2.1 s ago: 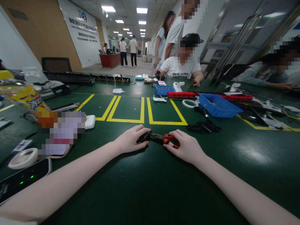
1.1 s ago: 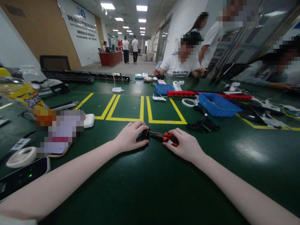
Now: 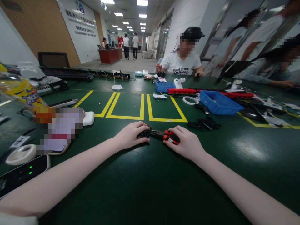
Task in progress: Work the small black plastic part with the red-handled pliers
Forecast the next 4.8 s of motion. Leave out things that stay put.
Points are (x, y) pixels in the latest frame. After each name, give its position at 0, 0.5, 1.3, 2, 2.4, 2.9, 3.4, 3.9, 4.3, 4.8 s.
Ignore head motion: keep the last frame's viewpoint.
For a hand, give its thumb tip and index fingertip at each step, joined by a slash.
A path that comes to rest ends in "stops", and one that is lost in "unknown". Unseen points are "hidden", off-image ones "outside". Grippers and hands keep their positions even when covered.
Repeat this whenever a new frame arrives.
small black plastic part: (144, 134) (144, 134) (144, 135) (142, 137) (142, 137) stops
left hand: (149, 140)/(151, 129) (148, 140)/(151, 129) (150, 144)/(150, 128) (147, 148)/(152, 127) (148, 148)/(152, 128) (148, 148)/(152, 128) (148, 148)/(152, 130) (148, 148)/(149, 135) stops

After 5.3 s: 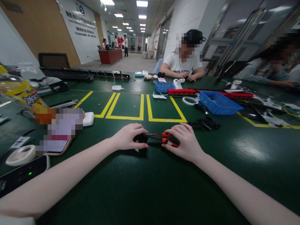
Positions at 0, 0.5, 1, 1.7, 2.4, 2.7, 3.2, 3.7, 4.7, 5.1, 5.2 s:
small black plastic part: (141, 139) (141, 138) (141, 138) (142, 138) (142, 139) (140, 129) (140, 133) (141, 135) (140, 137) stops
left hand: (147, 145)/(149, 134) (147, 146)/(150, 131) (147, 145)/(149, 131) (148, 147)/(150, 131) (147, 148)/(151, 133) (145, 135)/(149, 124) (144, 139)/(148, 129) (144, 142)/(148, 132) (145, 147)/(152, 126) (147, 148)/(150, 129) (147, 149)/(150, 130)

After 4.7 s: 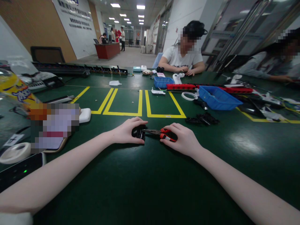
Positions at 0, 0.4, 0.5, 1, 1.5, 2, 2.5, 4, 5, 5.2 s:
left hand: (144, 143)/(150, 122) (145, 144)/(149, 125) (145, 144)/(148, 126) (144, 146)/(149, 127) (145, 148)/(150, 127) (145, 147)/(150, 126) (145, 147)/(151, 127) (145, 148)/(150, 131) stops

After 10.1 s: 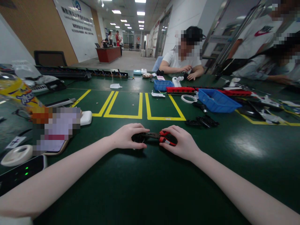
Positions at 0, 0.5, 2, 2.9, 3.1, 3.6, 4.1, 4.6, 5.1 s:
small black plastic part: (139, 138) (139, 138) (139, 138) (140, 133) stops
left hand: (145, 145)/(151, 131) (145, 144)/(150, 133) (145, 147)/(150, 132) (143, 138)/(150, 127) (142, 136)/(146, 129) (142, 134)/(145, 133) stops
right hand: (161, 143)/(162, 133) (161, 142)/(163, 131) (161, 144)/(161, 134) (163, 139)/(164, 127) (163, 138)/(165, 127) (162, 139)/(164, 129) (162, 140)/(163, 130) stops

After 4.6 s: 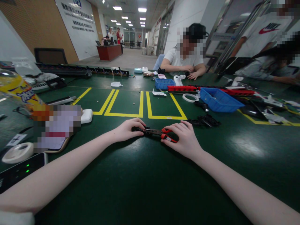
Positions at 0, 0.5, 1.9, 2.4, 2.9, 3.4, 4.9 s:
left hand: (143, 133)/(145, 132) (142, 134)/(145, 132) (143, 135)/(145, 133) (143, 134)/(147, 131) (143, 134)/(146, 132) (143, 134)/(146, 132) (145, 137)/(149, 127)

